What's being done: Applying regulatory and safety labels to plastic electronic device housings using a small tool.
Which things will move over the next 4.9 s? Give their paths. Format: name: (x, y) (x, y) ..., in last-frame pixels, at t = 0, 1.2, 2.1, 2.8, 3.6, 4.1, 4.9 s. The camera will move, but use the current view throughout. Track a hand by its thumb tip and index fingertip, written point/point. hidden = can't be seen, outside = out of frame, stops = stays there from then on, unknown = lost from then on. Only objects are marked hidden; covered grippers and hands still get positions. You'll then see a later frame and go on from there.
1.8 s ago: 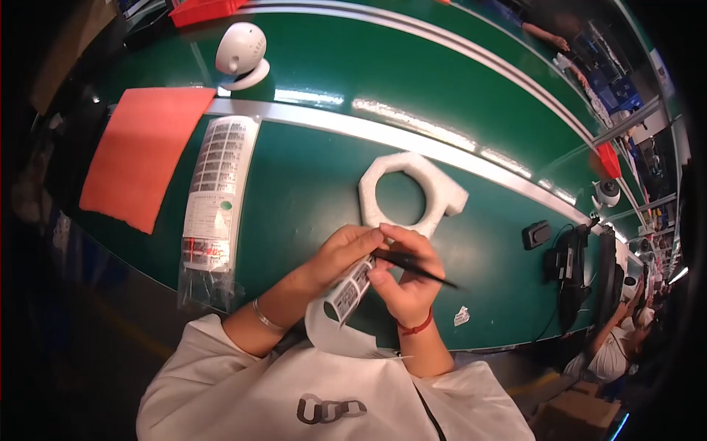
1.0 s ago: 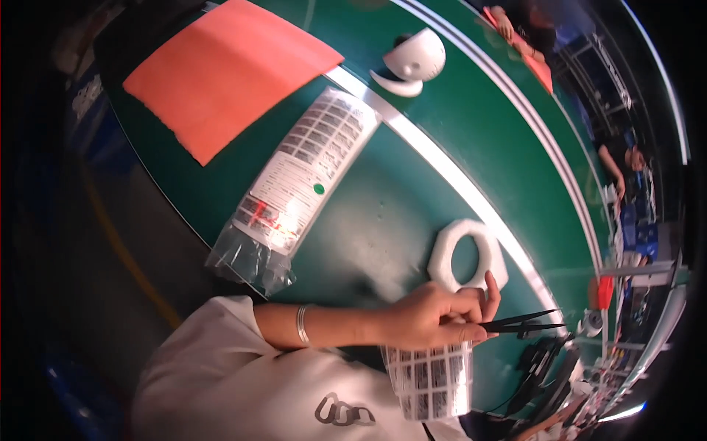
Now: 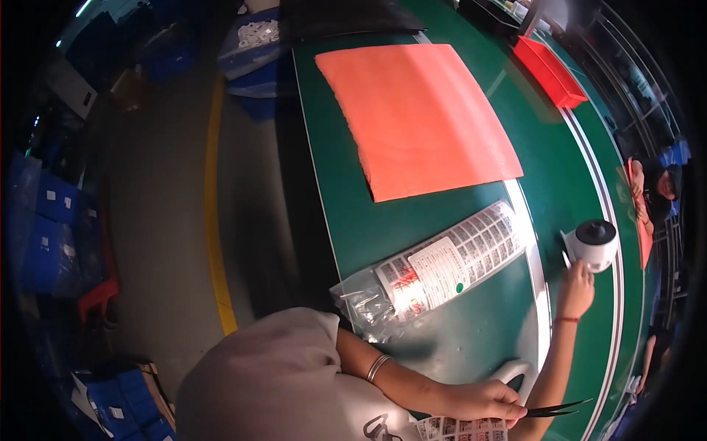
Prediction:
white dome camera housing: (592, 245) (531, 418) (525, 399) stops
sheet of RoHS labels: (462, 430) (455, 423) (503, 439) (501, 420) (508, 417) (510, 417) (444, 392)
black tweezers: (552, 410) (527, 380) outside outside outside outside outside
left hand: (526, 412)/(502, 427) (500, 390)/(492, 388) (512, 430)/(527, 418) (511, 416)/(515, 410) (505, 414)/(535, 396) (504, 419)/(544, 399) (443, 406)/(484, 390)
right hand: (567, 271)/(578, 264) (509, 433)/(524, 433) outside outside outside outside outside

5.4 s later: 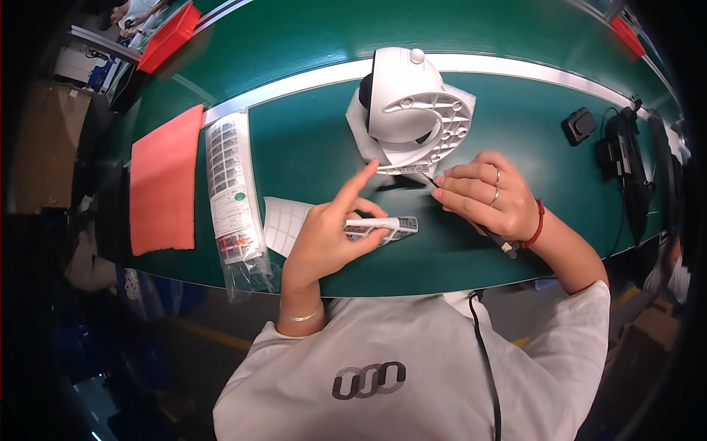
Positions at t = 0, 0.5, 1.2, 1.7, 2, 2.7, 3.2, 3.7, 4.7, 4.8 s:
white dome camera housing: (413, 107) (413, 107) (413, 107) (413, 107) (413, 107) (393, 94) outside outside outside outside
sheet of RoHS labels: (359, 228) (357, 222) (359, 224) (361, 222) (306, 227) (303, 230) (304, 226) (305, 223) (353, 199) (366, 196)
black tweezers: (475, 220) (478, 202) (482, 196) (452, 204) (503, 187) (476, 108) (444, 25) (438, 22) (450, 219) (464, 229)
left hand: (383, 231)/(375, 163) (377, 225)/(371, 167) (378, 224)/(374, 168) (388, 225)/(387, 166) (389, 232)/(388, 167) (395, 235)/(386, 175) (397, 235)/(392, 181) (396, 221)/(395, 179) (378, 210)/(358, 184) (360, 210)/(337, 186)
right hand: (457, 201)/(446, 189) (454, 189)/(445, 181) (450, 187)/(444, 181) (436, 186)/(429, 176) (465, 185)/(461, 180) (458, 129)/(458, 110) (448, 19)/(456, 16) (433, 24)/(440, 6) (437, 200)/(449, 197) (448, 204)/(465, 200)

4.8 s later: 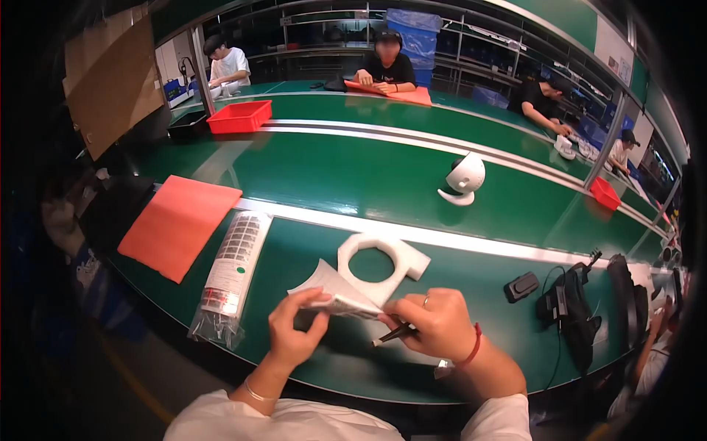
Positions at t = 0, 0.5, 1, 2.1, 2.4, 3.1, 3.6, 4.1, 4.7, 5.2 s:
sheet of RoHS labels: (337, 298) (397, 277) (410, 357) (302, 266) (317, 235) (314, 222) (295, 235) (322, 267) (315, 255) (315, 242)
black tweezers: (394, 333) (517, 304) hidden (496, 317) (496, 319) (494, 325) (496, 339) (508, 336) (488, 344) (467, 351)
left hand: (328, 311)/(320, 287) (298, 305)/(289, 294) (284, 324)/(259, 285) (248, 220)/(242, 210) (264, 212)/(237, 184) (256, 232)/(231, 183) (241, 229)/(219, 199) (241, 269)/(253, 212) (247, 245)/(261, 218) (249, 231)/(257, 195)
right hand: (387, 314)/(399, 313) (477, 277)/(486, 273) (512, 352)/(530, 347) (471, 337)/(464, 304) (461, 321)/(458, 302) (461, 294)/(477, 287) (452, 335)/(485, 277) (498, 292)/(521, 265) (465, 317)/(489, 303) (449, 306)/(475, 298)

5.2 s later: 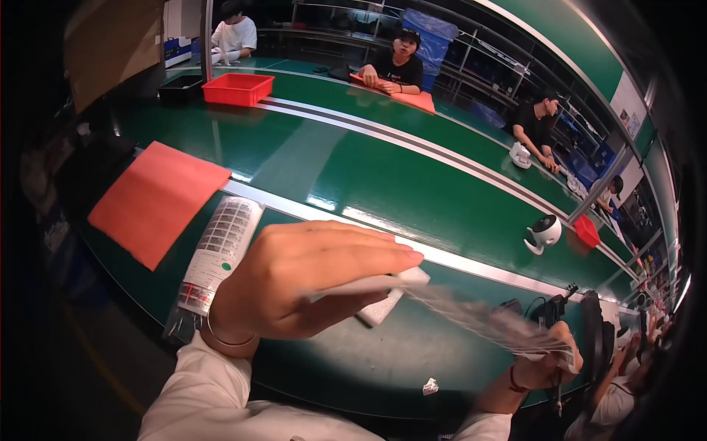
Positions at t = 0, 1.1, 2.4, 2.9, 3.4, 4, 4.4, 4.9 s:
sheet of RoHS labels: (447, 305) (445, 330) (383, 323) (365, 339) (416, 290) (456, 338) (462, 338) (470, 309)
black tweezers: (557, 386) (538, 396) (489, 379) (497, 379) (499, 378) (517, 371) (529, 368) (523, 380)
left hand: (381, 301)/(407, 254) (398, 352)/(428, 298) (370, 312)/(391, 292) (302, 408)/(376, 254) (395, 305)/(406, 243) (429, 353)/(453, 329) (441, 351)/(462, 327) (453, 302)/(474, 249)
right hand: (544, 355)/(559, 347) (525, 371)/(543, 353) (454, 367)/(474, 333) (459, 366)/(477, 339) (465, 364)/(481, 340) (503, 337)/(557, 321) (522, 333)/(597, 316) (481, 384)/(566, 330)

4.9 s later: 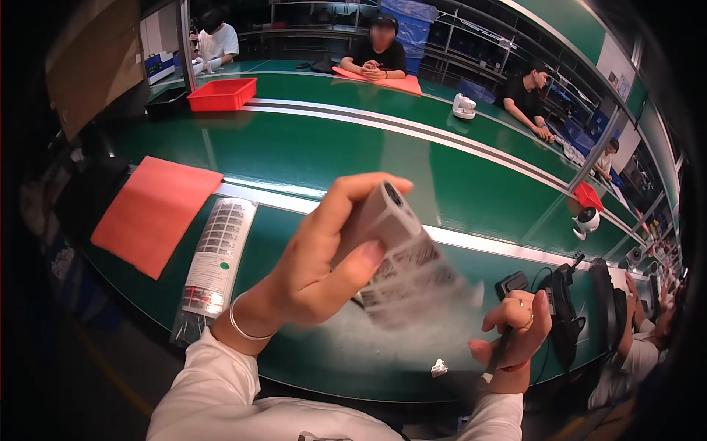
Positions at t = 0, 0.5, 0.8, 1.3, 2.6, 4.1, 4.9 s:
sheet of RoHS labels: (400, 259) (397, 261) (371, 224) (397, 171) (279, 185) (243, 190) (336, 209)
black tweezers: (498, 351) (501, 347) (507, 349) hidden (449, 298) stops
left hand: (375, 251)/(394, 192) (385, 247)/(395, 215) (353, 206)/(372, 160) (353, 195)/(326, 177) (341, 167)/(311, 178) (304, 173)/(281, 178) (379, 219)/(366, 130)
right hand: (456, 357)/(548, 286) (466, 334)/(522, 291) (475, 334)/(525, 291) (482, 286)/(482, 277) (522, 204)/(501, 180) (490, 200)/(473, 172) (431, 226)/(542, 161)

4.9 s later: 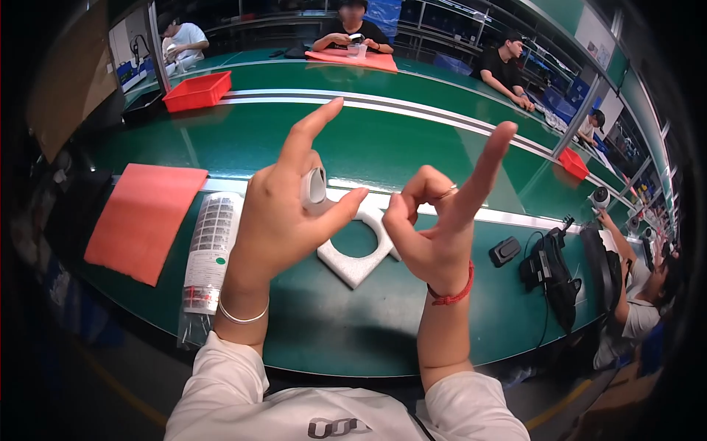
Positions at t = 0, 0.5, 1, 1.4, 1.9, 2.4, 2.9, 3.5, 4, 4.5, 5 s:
sheet of RoHS labels: (314, 187) (313, 219) (331, 217) (345, 215) (361, 213) (281, 203) (292, 211) (341, 228) (343, 199) (351, 185) (367, 199)
left hand: (356, 193)/(335, 111) (341, 228)/(360, 143) (327, 193)/(340, 132) (326, 191)/(327, 127) (360, 198)/(400, 140) (384, 201)/(424, 148) (386, 221)/(418, 148) (389, 244)/(364, 126) (389, 229)/(369, 145) (349, 192)/(350, 141) (334, 183)/(335, 173)
right hand: (406, 194)/(507, 124) (376, 241)/(377, 133) (384, 284)/(452, 150) (373, 288)/(402, 143) (417, 261)/(486, 164) (454, 261)/(524, 173) (431, 228)/(451, 152) (404, 252)/(433, 148) (381, 231)/(386, 203) (405, 213)/(406, 202) (418, 225)/(426, 212)

